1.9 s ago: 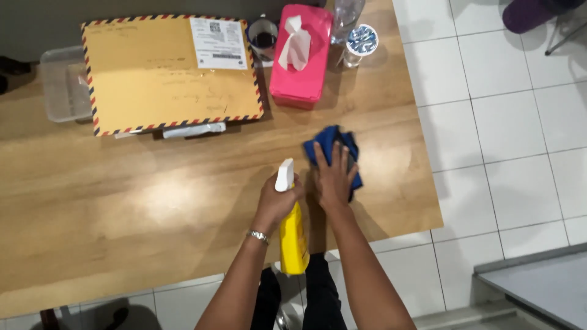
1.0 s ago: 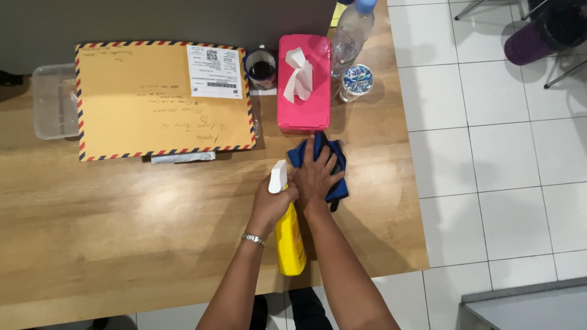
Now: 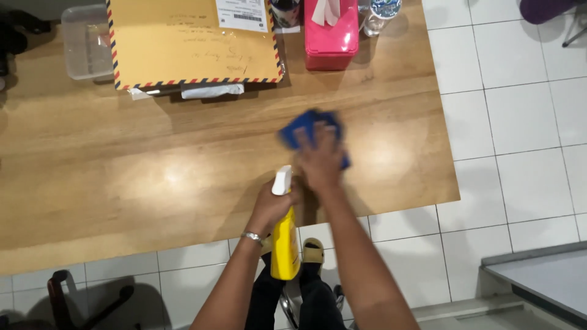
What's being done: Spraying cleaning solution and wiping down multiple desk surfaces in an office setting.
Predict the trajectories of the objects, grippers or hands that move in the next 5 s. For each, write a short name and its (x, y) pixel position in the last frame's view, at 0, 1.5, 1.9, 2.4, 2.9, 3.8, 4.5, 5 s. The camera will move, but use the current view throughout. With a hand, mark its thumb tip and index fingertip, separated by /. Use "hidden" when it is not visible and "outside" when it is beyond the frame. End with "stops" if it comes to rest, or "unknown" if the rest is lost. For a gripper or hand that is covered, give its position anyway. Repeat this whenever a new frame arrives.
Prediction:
yellow spray bottle: (284, 231) (329, 252) (374, 243) (281, 256) (144, 285) outside outside outside
blue cleaning cloth: (315, 138) (364, 181) (408, 172) (310, 182) (185, 180) (12, 240) outside outside
left hand: (300, 195)/(296, 187) (349, 221)/(346, 209) (398, 214)/(389, 202) (289, 224)/(287, 209) (137, 251)/(142, 236) outside outside outside
right hand: (298, 156)/(298, 130) (348, 199)/(349, 174) (386, 183)/(396, 160) (291, 192)/(297, 171) (170, 196)/(168, 173) (30, 264)/outside outside outside

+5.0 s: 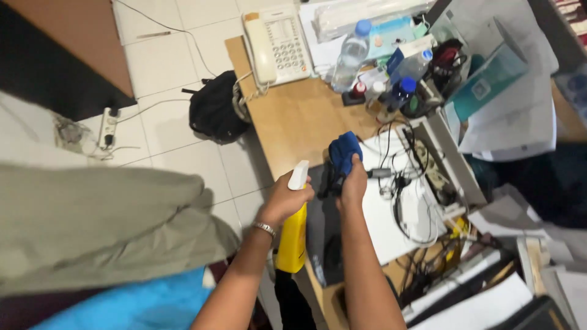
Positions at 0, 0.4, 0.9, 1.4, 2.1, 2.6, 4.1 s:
yellow spray bottle: (293, 225) (305, 187) (272, 182) (262, 178) (269, 191) (260, 198) (265, 197)
blue cleaning cloth: (344, 158) (361, 132) (335, 124) (316, 118) (328, 137) (298, 135) (322, 131)
left hand: (314, 194)/(310, 182) (324, 159)/(322, 151) (284, 149)/(283, 148) (268, 147)/(267, 146) (279, 162)/(276, 159) (270, 166)/(268, 162) (276, 163)/(272, 161)
right hand: (355, 150)/(352, 155) (368, 126)/(360, 134) (323, 123)/(331, 116) (296, 125)/(303, 106) (310, 145)/(322, 127) (284, 148)/(284, 127) (302, 138)/(312, 122)

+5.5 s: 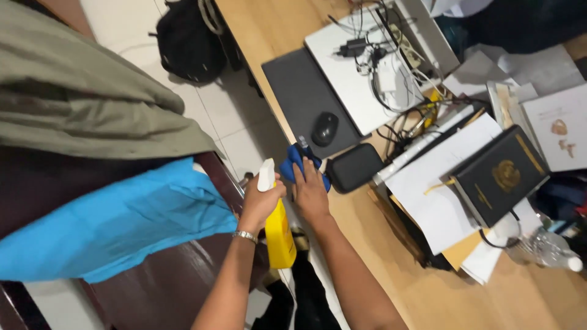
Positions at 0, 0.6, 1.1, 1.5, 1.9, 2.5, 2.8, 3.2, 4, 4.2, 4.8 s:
yellow spray bottle: (276, 221) (314, 263) (357, 304) outside outside outside outside outside outside outside outside
blue cleaning cloth: (305, 167) (354, 211) (384, 251) (444, 290) (454, 319) outside outside (479, 291) outside outside outside
left hand: (285, 194)/(281, 179) (325, 237)/(320, 220) (370, 274)/(364, 257) (436, 328)/(430, 311) outside outside outside outside/(466, 323) outside outside outside
right hand: (294, 184)/(295, 165) (339, 226)/(342, 206) (366, 266)/(372, 244) (424, 294)/(433, 277) (431, 320)/(448, 306) outside outside/(436, 329) (455, 284)/(474, 273) outside outside outside

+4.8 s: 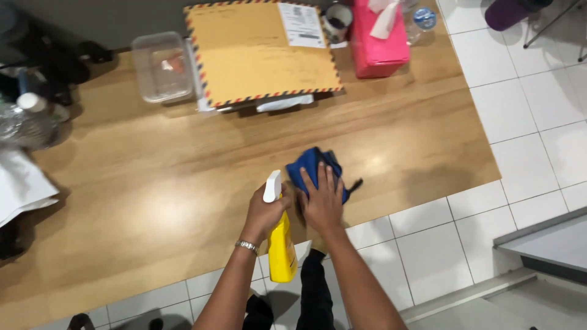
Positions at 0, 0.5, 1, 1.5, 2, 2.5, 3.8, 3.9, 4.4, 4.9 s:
yellow spray bottle: (280, 234) (363, 183) (395, 178) (398, 173) (420, 146) (455, 109) outside outside outside outside
blue cleaning cloth: (316, 173) (394, 133) (434, 139) (404, 134) (425, 88) (415, 55) outside outside outside outside
left hand: (292, 202)/(286, 189) (375, 152)/(366, 145) (409, 149)/(399, 142) (416, 143)/(405, 138) (430, 114)/(416, 112) (456, 74)/(437, 75) outside outside outside outside
right hand: (299, 192)/(302, 169) (378, 147)/(382, 125) (411, 145)/(422, 127) (387, 150)/(386, 134) (409, 100)/(411, 82) (406, 73)/(406, 55) outside outside outside outside

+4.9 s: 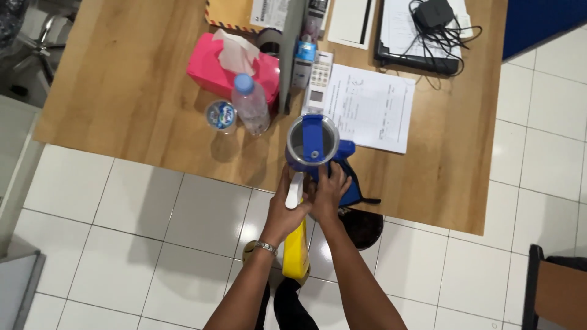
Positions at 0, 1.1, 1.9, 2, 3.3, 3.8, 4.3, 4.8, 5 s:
yellow spray bottle: (295, 233) (270, 219) (349, 246) (337, 248) (309, 248) (264, 248) (243, 249) (319, 248) (350, 241)
blue cleaning cloth: (341, 184) (318, 179) (408, 178) (373, 178) (397, 187) (295, 184) (270, 177) (375, 190) (412, 192)
blue tumbler with handle: (312, 147) (277, 123) stops
left hand: (307, 203)/(286, 163) (284, 187)/(278, 154) (362, 219)/(354, 203) (347, 221)/(341, 208) (327, 224)/(326, 213) (277, 220)/(278, 209) (255, 220)/(256, 207) (338, 223)/(339, 213) (372, 216)/(369, 205)
right hand: (310, 163)/(324, 154) (291, 185)/(295, 162) (384, 173)/(395, 161) (348, 176)/(356, 162) (380, 181)/(394, 169) (272, 197)/(281, 173) (250, 195)/(255, 170) (354, 198)/(363, 180) (391, 193)/(403, 177)

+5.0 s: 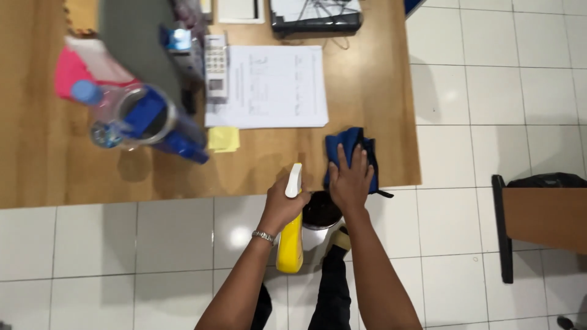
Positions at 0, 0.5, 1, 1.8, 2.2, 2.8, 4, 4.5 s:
yellow spray bottle: (291, 225) (355, 174) (367, 179) (407, 183) (419, 130) (426, 121) (463, 172) (451, 103)
blue cleaning cloth: (351, 159) (374, 87) (356, 86) (356, 89) (350, 59) (348, 105) (367, 148) (367, 61)
left hand: (305, 194)/(304, 184) (358, 142)/(350, 137) (363, 146)/(349, 143) (388, 160)/(370, 161) (396, 108)/(378, 113) (405, 104)/(382, 112) (440, 161)/(416, 163) (433, 84)/(409, 89)
right hand: (332, 165)/(340, 146) (360, 95)/(359, 79) (349, 104)/(338, 86) (356, 109)/(341, 96) (352, 80)/(336, 66) (364, 123)/(344, 121) (384, 163)/(367, 164) (376, 77)/(358, 70)

